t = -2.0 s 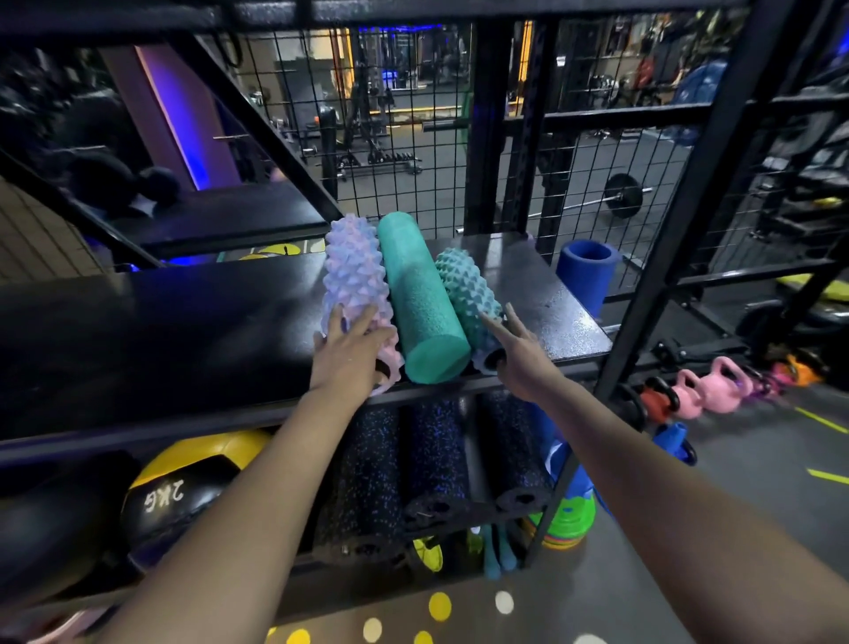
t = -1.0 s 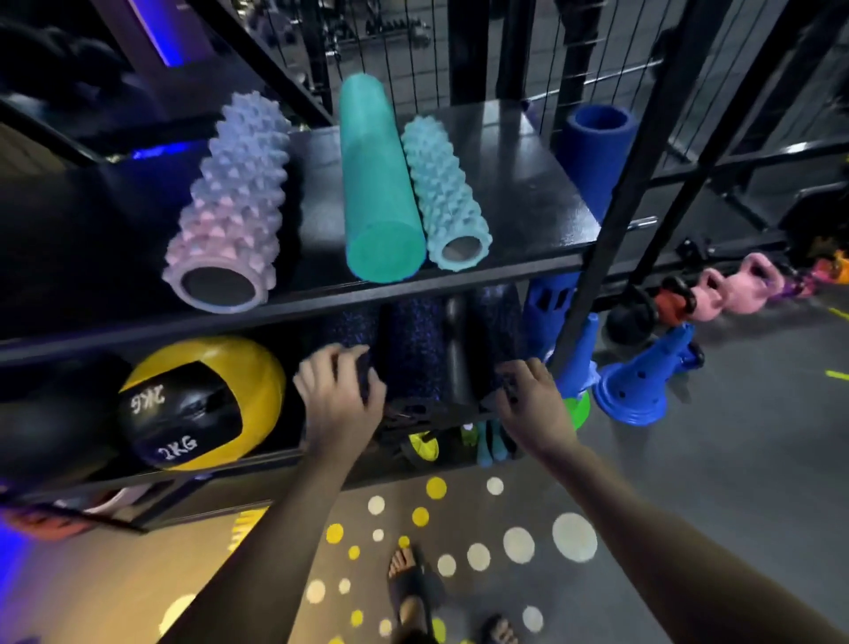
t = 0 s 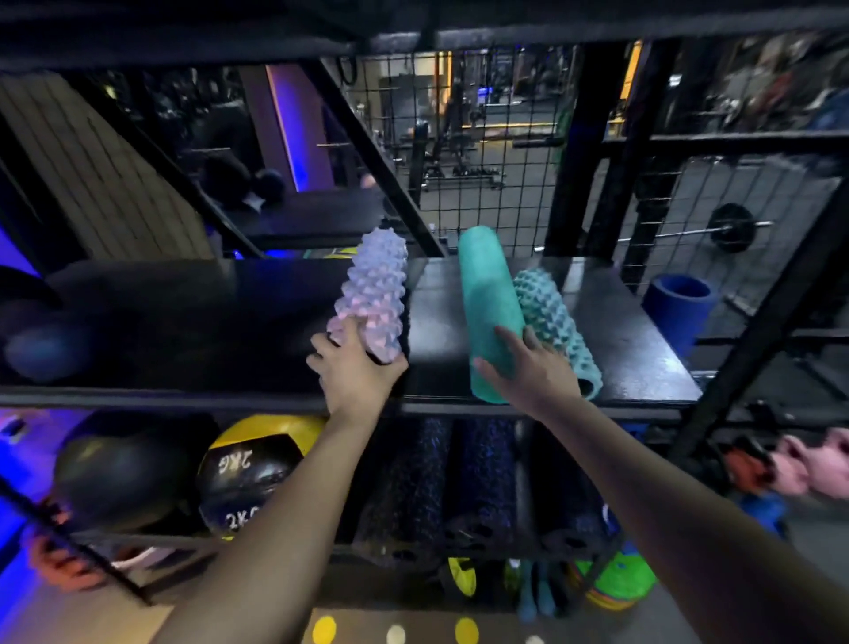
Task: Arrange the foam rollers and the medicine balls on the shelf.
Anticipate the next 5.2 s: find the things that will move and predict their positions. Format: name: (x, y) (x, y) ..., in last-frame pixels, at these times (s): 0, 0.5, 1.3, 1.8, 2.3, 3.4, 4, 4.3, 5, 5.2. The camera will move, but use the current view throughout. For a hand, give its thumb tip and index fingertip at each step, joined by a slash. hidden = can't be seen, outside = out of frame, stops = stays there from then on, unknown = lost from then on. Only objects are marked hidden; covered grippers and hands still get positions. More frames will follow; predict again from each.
pink and lilac knobbly foam roller: (371, 297) (433, 307) (439, 304) (438, 305) (440, 310) (400, 359) hidden hidden hidden hidden
small teal knobbly foam roller: (557, 329) (557, 329) (562, 324) (556, 328) (556, 333) (573, 363) hidden hidden hidden hidden
large black foam roller with dense blue speckles: (480, 485) (480, 485) (480, 485) (480, 485) (480, 485) (494, 454) (479, 444) (452, 443) stops
plain black foam roller: (541, 479) (541, 479) (541, 479) (541, 479) (541, 479) (541, 479) (524, 469) (505, 469) (498, 457) (504, 467)
small black foam roller with blue speckles: (568, 498) (568, 498) (568, 498) (568, 498) (568, 498) (568, 469) (563, 468) stops
left hand: (402, 361)/(358, 328) (468, 404)/(448, 354) (475, 406)/(456, 352) (473, 397)/(455, 350) (489, 405)/(464, 339) (520, 516)/(498, 466) (507, 513)/(466, 451) (481, 504)/(438, 449) (481, 506)/(452, 453) (484, 501)/(464, 452)
right hand: (475, 364)/(499, 327) (494, 379)/(511, 322) (518, 376)/(518, 332) (558, 410)/(581, 331) (560, 400)/(596, 336) (560, 550)/(566, 570) (513, 512)/(537, 540) (488, 515)/(530, 540) (507, 520)/(528, 529) (557, 511)/(566, 541)

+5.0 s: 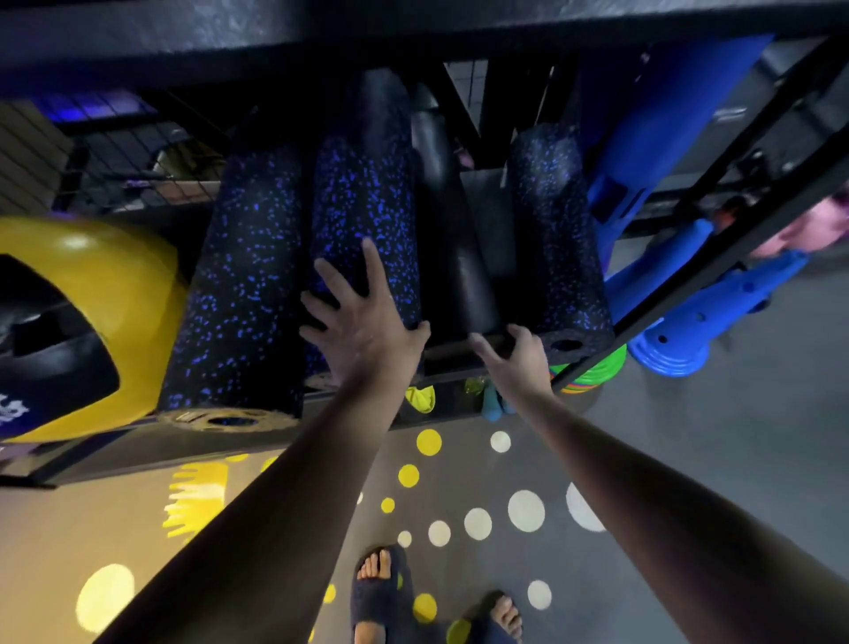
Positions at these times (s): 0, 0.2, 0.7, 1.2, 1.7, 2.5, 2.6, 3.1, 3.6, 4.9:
large black foam roller with dense blue speckles: (363, 226) (373, 233) (381, 232) (396, 232) (369, 228) (374, 227) (374, 228) (380, 225) (398, 225) (510, 217)
plain black foam roller: (454, 232) (466, 250) (466, 250) (466, 250) (454, 239) (458, 238) (457, 239) (470, 259) (483, 249) (439, 245)
small black foam roller with blue speckles: (560, 242) (562, 238) (532, 244) (536, 238) (556, 345) stops
left hand: (429, 323)/(362, 238) (433, 315)/(387, 237) (439, 317)/(394, 248) (454, 307)/(402, 244) (424, 305)/(347, 235) (424, 300)/(346, 233) (425, 301)/(347, 233) (432, 301)/(355, 233) (449, 304)/(372, 235) (466, 370)/(474, 307)
right hand: (472, 337)/(502, 342) (547, 312)/(555, 348) (526, 320)/(540, 343) (536, 318)/(543, 349) (452, 317)/(490, 338) (428, 342)/(501, 300) (433, 346)/(506, 301) (451, 370)/(519, 314) (456, 359)/(530, 314) (557, 328)/(589, 252)

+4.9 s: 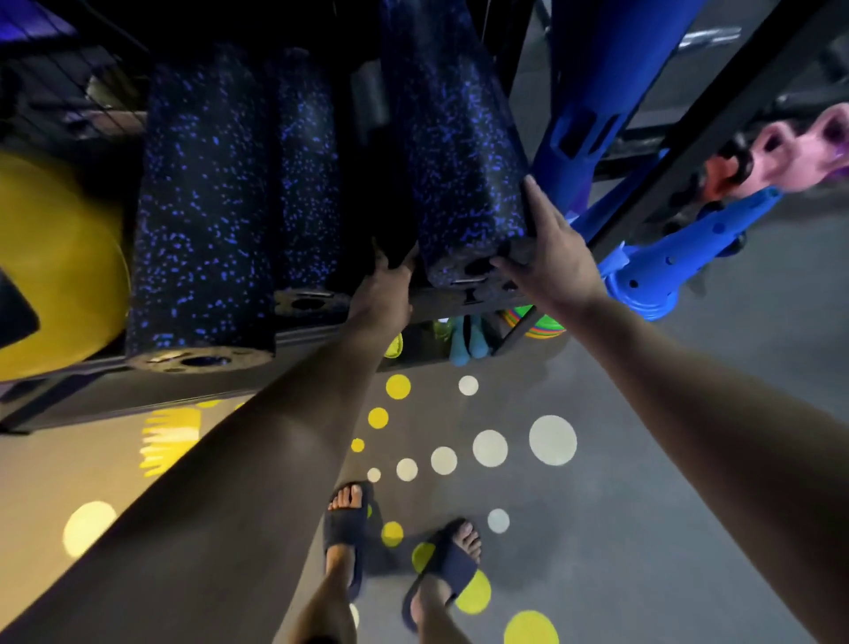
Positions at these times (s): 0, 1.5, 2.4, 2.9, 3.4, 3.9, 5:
large black foam roller with blue speckles: (206, 212) (206, 212) (69, 178) (29, 168) (20, 171) (51, 182) (164, 150)
small black foam roller with blue speckles: (310, 186) (279, 174) (265, 188) (218, 193) (209, 190) (219, 192) (231, 208)
left hand: (409, 308)/(419, 241) (313, 307)/(297, 256) (114, 230)/(84, 199) (73, 201)/(40, 159) (61, 223)/outside (73, 230)/(4, 156) (158, 201)/(102, 155)
right hand: (496, 261)/(532, 177) (419, 353)/(428, 354) (288, 271)/(304, 298) (253, 319)/(264, 339) (235, 340)/(254, 314) (249, 341)/(282, 291) (268, 310)/(298, 285)

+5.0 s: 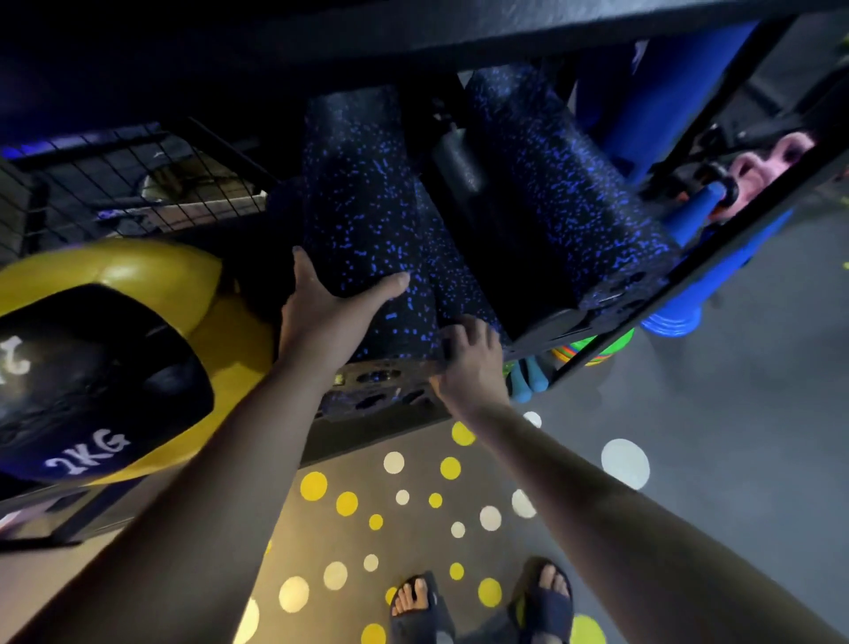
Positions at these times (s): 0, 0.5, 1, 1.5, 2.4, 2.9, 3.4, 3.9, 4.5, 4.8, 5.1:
large black foam roller with blue speckles: (369, 232) (467, 205) (476, 212) (477, 208) (471, 214) (471, 214) (468, 210) (476, 205) (422, 239) stops
small black foam roller with blue speckles: (458, 272) (505, 240) (505, 240) (505, 240) (404, 269) stops
small black foam roller with blue speckles: (285, 232) (285, 232) (285, 232) (364, 283) (332, 267) (334, 270) (336, 271) (341, 274) (329, 289) stops
left hand: (408, 273)/(313, 242) (519, 222)/(419, 226) (522, 267)/(477, 240) (412, 342)/(402, 314) (370, 384)/(345, 311) (382, 389)/(348, 320) (362, 389)/(366, 324) (374, 390)/(372, 324) (108, 498)/(73, 433) outside outside
right hand: (427, 364)/(448, 337) (534, 329)/(534, 229) (555, 297)/(555, 233) (529, 331)/(533, 318) (429, 351)/(433, 356) (434, 349)/(436, 356) (462, 302)/(490, 303) (466, 309)/(494, 313) (310, 396)/(352, 372) (126, 398)/(180, 372) (43, 379)/(129, 326)

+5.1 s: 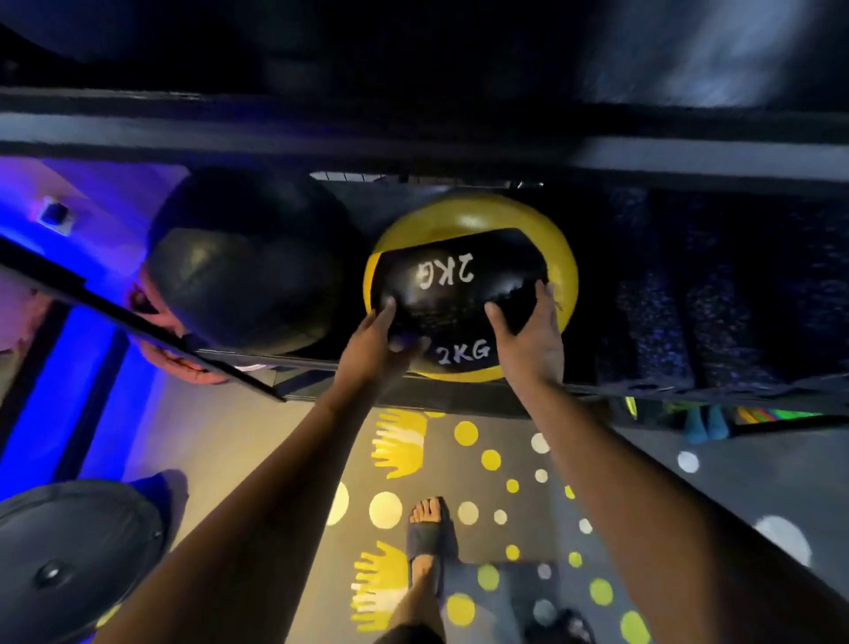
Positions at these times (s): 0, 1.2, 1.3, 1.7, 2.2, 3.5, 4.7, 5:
yellow and black 2 kg medicine ball: (471, 287) (506, 298) (505, 299) (448, 287) (489, 288) (344, 278) stops
black 3 kg medicine ball: (252, 262) (252, 262) (252, 262) (252, 262) (252, 262) (237, 259) (263, 306) (272, 309)
left hand: (422, 343)/(388, 294) (414, 289)/(407, 297) (411, 295)/(404, 301) (394, 358)/(399, 350) (401, 323)/(405, 318) (158, 268)/(143, 243) (105, 318)/(165, 338) (134, 306)/(188, 330)
right hand: (492, 303)/(541, 279) (561, 385)/(564, 379) (553, 392)/(557, 385) (545, 302)/(547, 304) (551, 373)/(551, 377) (215, 282)/(268, 237) (252, 224)/(314, 216) (263, 187)/(321, 205)

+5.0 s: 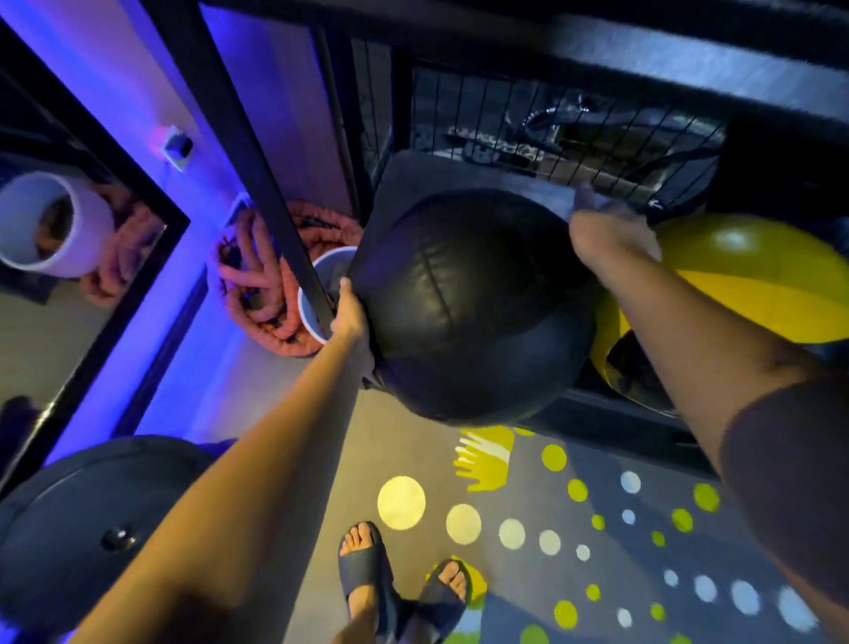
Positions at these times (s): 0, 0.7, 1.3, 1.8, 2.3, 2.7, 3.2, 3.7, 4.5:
black 3 kg medicine ball: (474, 305) (487, 268) (491, 288) (484, 271) (489, 231) (473, 236) (446, 233) (456, 245) (496, 254)
left hand: (344, 275)/(361, 308) (362, 270)/(372, 256) (418, 208)/(390, 241) (413, 318)/(417, 343) (413, 229)/(405, 216) (459, 210)/(430, 169) (353, 224)/(340, 220) (362, 298)/(361, 295) (391, 285)/(388, 271)
right hand: (590, 177)/(614, 209) (621, 193)/(596, 213) (604, 232)/(606, 252) (536, 142)/(537, 143) (449, 194)/(508, 148) (544, 306)/(573, 282) (513, 336)/(510, 332) (562, 284)/(561, 311) (590, 312)/(576, 329)

